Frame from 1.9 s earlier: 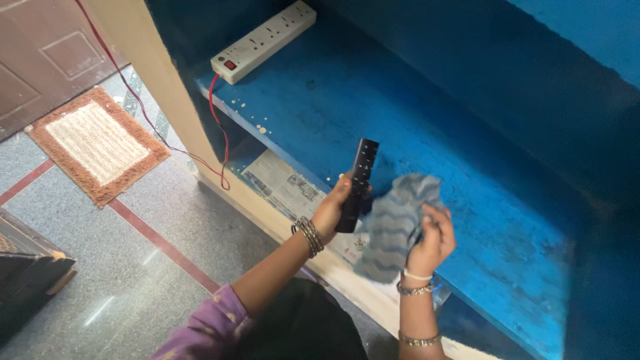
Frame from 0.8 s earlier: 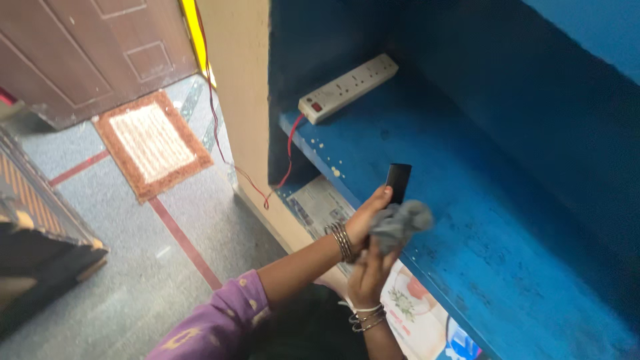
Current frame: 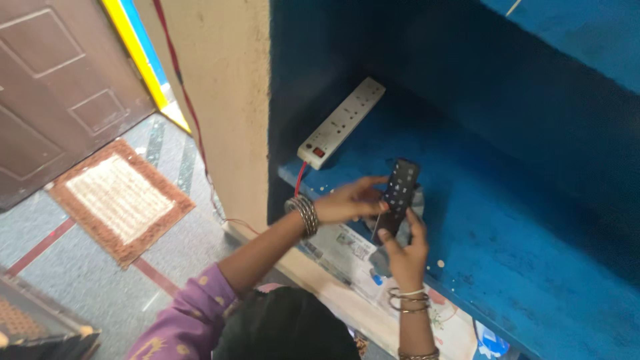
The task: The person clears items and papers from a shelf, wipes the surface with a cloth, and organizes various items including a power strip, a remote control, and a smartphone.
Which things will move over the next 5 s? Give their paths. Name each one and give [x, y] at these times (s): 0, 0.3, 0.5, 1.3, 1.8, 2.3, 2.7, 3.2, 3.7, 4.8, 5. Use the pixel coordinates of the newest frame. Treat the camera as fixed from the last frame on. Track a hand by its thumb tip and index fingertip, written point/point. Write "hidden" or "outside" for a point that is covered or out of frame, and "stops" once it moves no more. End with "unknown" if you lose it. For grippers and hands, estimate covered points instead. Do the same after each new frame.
black remote control: [396, 200] [375, 201] [370, 193] [371, 189] [377, 197] [394, 206] [325, 265] [334, 252] [337, 225] [340, 245] [340, 248]
grey wavy-striped cloth: [405, 228] [394, 221] [389, 212] [456, 214] [473, 234] [473, 234] [473, 234] [473, 234] [473, 234] [404, 238] [403, 255]
white power strip with red cord: [342, 121] [343, 121] [331, 116] [331, 116] [343, 119] [327, 203] [274, 248] [310, 216] [326, 211] [322, 235] [322, 235]
left hand: [378, 194]/[380, 172] [350, 174]/[344, 138] [366, 208]/[365, 159] [358, 201]/[352, 173] [338, 155]/[332, 124] [281, 241]/[278, 199] [240, 285]/[238, 256] [294, 247]/[290, 225] [309, 239]/[307, 216] [387, 237]/[381, 224] [394, 206]/[390, 187]
right hand: [381, 232]/[406, 208] [391, 216]/[401, 204] [384, 207]/[395, 202] [439, 236]/[441, 209] [366, 207]/[383, 185] [379, 208]/[402, 201] [323, 278]/[342, 265] [326, 259]/[342, 254] [333, 245]/[340, 237] [380, 260]/[393, 239] [454, 250]/[450, 245]

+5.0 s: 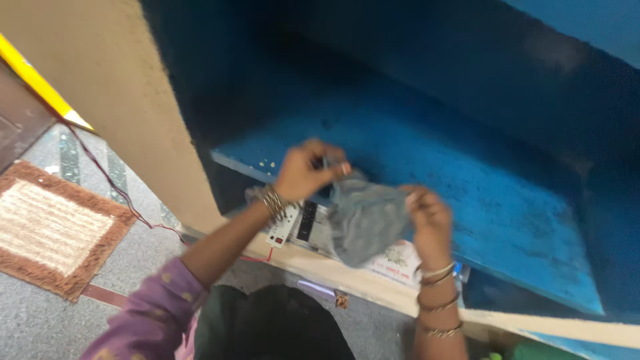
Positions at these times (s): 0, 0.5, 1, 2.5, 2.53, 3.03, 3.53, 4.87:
grey wavy-striped cloth: [366, 215] [412, 206] [457, 171] [389, 176] [398, 176] [493, 162] [545, 233] [592, 210]
left hand: [348, 173]/[341, 155] [300, 140]/[284, 115] [293, 126]/[278, 105] [373, 159]/[364, 136] [380, 160]/[371, 137] [440, 179]/[440, 147] [430, 167]/[432, 137] [502, 196]/[507, 175]
right hand: [409, 200]/[405, 196] [374, 198]/[396, 180] [422, 134]/[441, 132] [361, 180]/[370, 160] [373, 179]/[382, 158] [484, 148]/[497, 136] [549, 213]/[564, 212] [605, 187]/[605, 179]

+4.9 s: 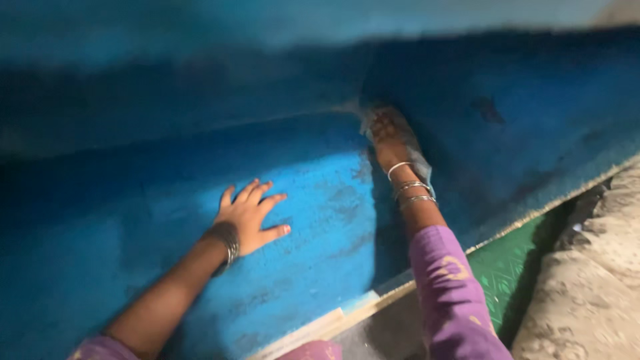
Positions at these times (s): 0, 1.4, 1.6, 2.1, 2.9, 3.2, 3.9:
grey wavy-striped cloth: [398, 148] [371, 223] [316, 192] outside [407, 319] outside outside
left hand: [287, 232]/[282, 197] outside outside outside outside outside outside
right hand: [390, 124]/[383, 118] [354, 196]/[377, 181] [293, 170]/[311, 161] outside [398, 330]/[403, 308] outside outside

